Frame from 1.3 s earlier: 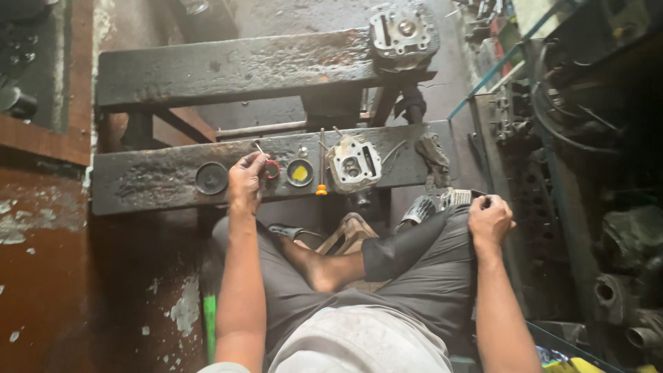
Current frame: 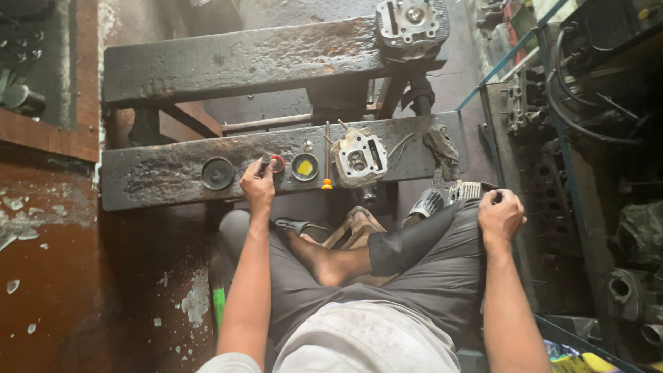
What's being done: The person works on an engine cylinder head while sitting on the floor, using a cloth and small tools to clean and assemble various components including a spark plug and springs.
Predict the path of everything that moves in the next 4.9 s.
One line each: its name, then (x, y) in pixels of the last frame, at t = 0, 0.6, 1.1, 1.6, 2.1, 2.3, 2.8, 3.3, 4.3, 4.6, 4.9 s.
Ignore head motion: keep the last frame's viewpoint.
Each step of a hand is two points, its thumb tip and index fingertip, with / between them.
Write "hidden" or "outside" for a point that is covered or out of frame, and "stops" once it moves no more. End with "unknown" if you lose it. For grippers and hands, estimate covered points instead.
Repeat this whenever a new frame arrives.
steel engine valve: (266, 164) (349, 160) (362, 160) hidden hidden hidden hidden hidden hidden hidden hidden
steel engine valve: (308, 145) (308, 145) (308, 145) (308, 145) (308, 145) (308, 145) (289, 136) (249, 159) (316, 158) (343, 165) (348, 158)
left hand: (274, 158)/(267, 154) (355, 163)/(352, 152) (361, 167)/(364, 156) (361, 174)/(357, 142) (357, 160)/(343, 130) (317, 148)/(296, 134) (284, 142)/(282, 142) (258, 163)/(230, 145) (326, 159)/(314, 152) (355, 168)/(347, 156) (356, 168)/(351, 153)

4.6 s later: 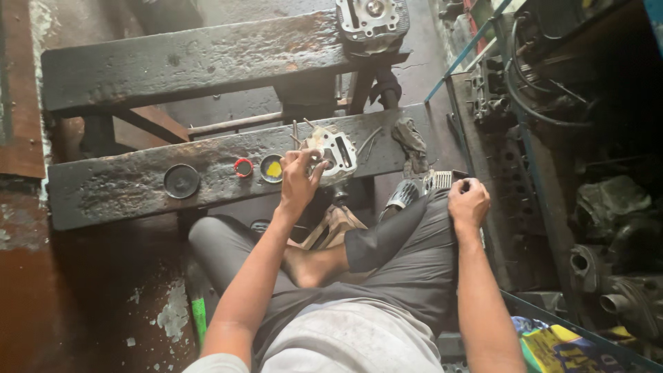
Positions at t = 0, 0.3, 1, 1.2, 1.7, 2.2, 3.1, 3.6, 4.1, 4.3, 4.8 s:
metal cylinder head: (333, 154) (333, 154) (333, 154) (333, 154) (331, 162) (395, 150) (444, 304) (414, 227) (414, 227) (412, 226) (385, 222)
grey clog sandal: (402, 196) (402, 196) (402, 196) (402, 196) (402, 196) (402, 196) (402, 196) (402, 196) (402, 196) (402, 196) (399, 181)
left hand: (328, 163)/(319, 152) (329, 163)/(323, 149) (315, 182)/(332, 166) (309, 185)/(322, 166) (194, 248)/(184, 237) (250, 223)/(242, 212) (393, 169)/(397, 132) (396, 165)/(397, 135) (401, 162)/(400, 131) (403, 160)/(403, 132) (405, 160)/(405, 135)
right hand: (463, 180)/(466, 182) (462, 179)/(464, 181) (461, 179)/(464, 182) (440, 183)/(444, 185) (337, 197)/(334, 201) (409, 219)/(408, 218) (445, 305)/(438, 312) (415, 234)/(420, 243) (420, 230)/(431, 231) (419, 229)/(431, 228) (397, 227)/(403, 228)

